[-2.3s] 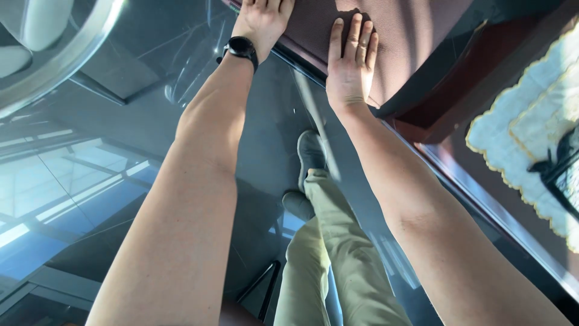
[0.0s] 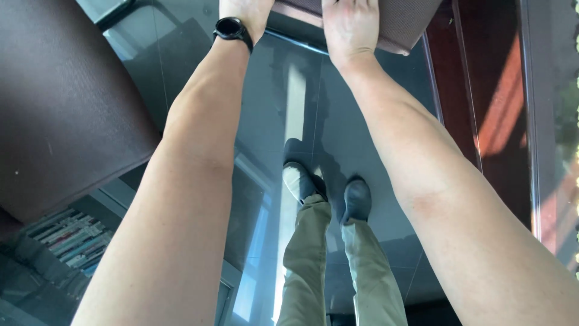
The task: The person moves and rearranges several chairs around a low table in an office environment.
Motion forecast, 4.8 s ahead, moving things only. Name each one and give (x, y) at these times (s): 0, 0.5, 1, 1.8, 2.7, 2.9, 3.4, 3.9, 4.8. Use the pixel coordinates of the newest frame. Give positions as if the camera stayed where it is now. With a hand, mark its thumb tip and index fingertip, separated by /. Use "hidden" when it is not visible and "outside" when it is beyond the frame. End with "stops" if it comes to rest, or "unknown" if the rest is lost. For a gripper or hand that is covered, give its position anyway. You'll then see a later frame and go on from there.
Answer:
brown upholstered chair: hidden (328, 45) (332, 92) (331, 162) (347, 235) (352, 244) (369, 263) (378, 280) outside

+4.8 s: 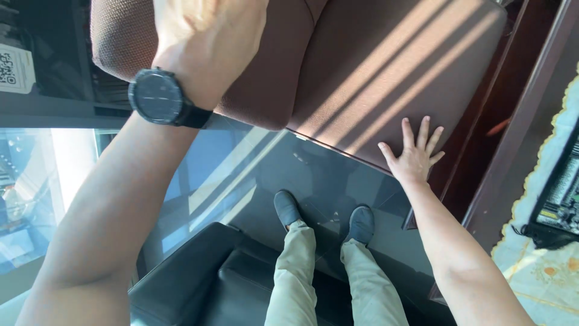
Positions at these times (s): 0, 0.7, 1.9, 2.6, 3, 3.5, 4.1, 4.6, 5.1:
brown upholstered chair: (371, 68) (355, 78) (356, 134) (312, 158) (291, 158) (272, 146) (272, 146) (240, 134) (232, 110)
left hand: (235, 19)/outside (275, 117)/(285, 72) (325, 136)/(331, 121) (290, 193)/(294, 182) (272, 193)/(274, 181) (236, 167)/(236, 153) (227, 158)/(224, 145) (218, 156)/(217, 137) (236, 144)/(218, 132)
right hand: (376, 147)/(402, 122) (361, 155)/(368, 125) (369, 167)/(377, 139) (338, 221)/(333, 194) (325, 213)/(313, 189) (291, 182)/(279, 159) (274, 162)/(259, 152) (255, 180)/(255, 150) (268, 113)/(263, 89)

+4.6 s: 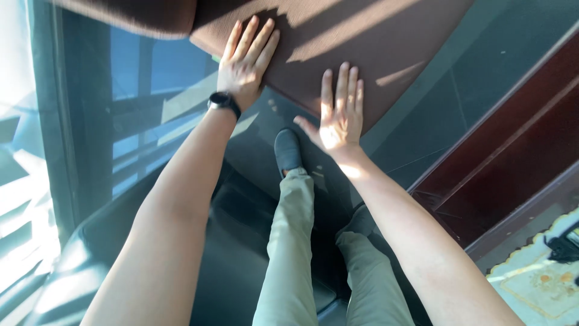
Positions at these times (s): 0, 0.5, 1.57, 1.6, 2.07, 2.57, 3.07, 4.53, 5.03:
brown upholstered chair: (317, 36) outside outside outside (340, 7) (342, 21) (330, 14) outside outside
left hand: (263, 61)/(281, 27) (303, 51)/(278, 20) (320, 33)/(277, 24) (321, 34)/(277, 28) (307, 55)/(263, 44) (329, 73)/(286, 61) outside unknown
right hand: (305, 115)/(333, 70) (369, 17)/outside outside outside outside outside outside unknown

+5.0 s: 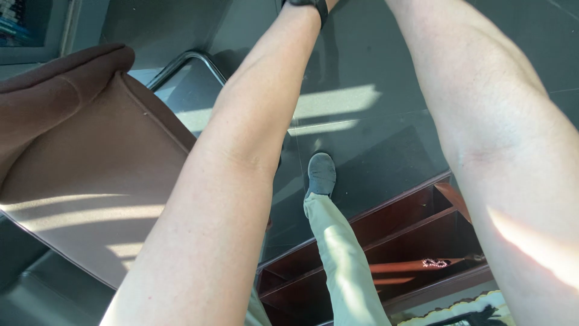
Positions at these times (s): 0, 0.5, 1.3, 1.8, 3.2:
brown upholstered chair: hidden (284, 12) (350, 64) (316, 120) (312, 124)

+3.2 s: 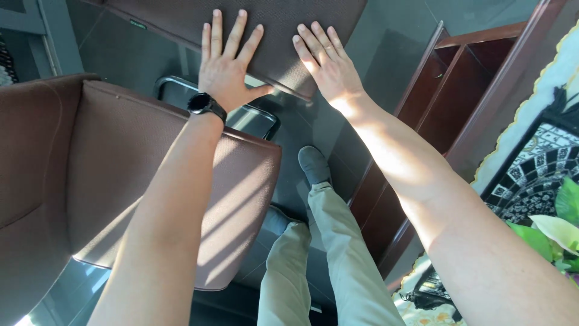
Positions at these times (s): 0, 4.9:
brown upholstered chair: (154, 181) (174, 215)
left hand: (268, 91)/(261, 26) (175, 249)/(142, 236)
right hand: (314, 63)/(296, 36) (201, 180)/(206, 168)

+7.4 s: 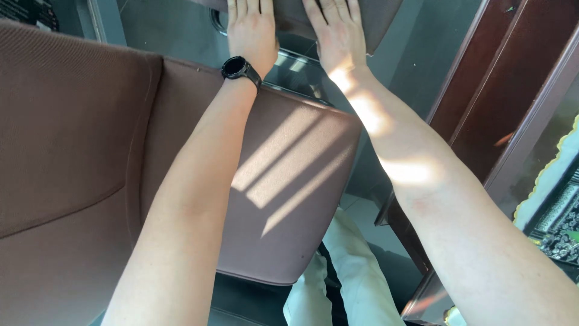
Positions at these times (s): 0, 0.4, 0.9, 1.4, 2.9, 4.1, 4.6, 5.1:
brown upholstered chair: (303, 16) (280, 77) stops
right hand: (325, 33)/outside (305, 70)/(306, 24) (292, 211)/(288, 186) (318, 297)/(318, 270) outside outside outside outside

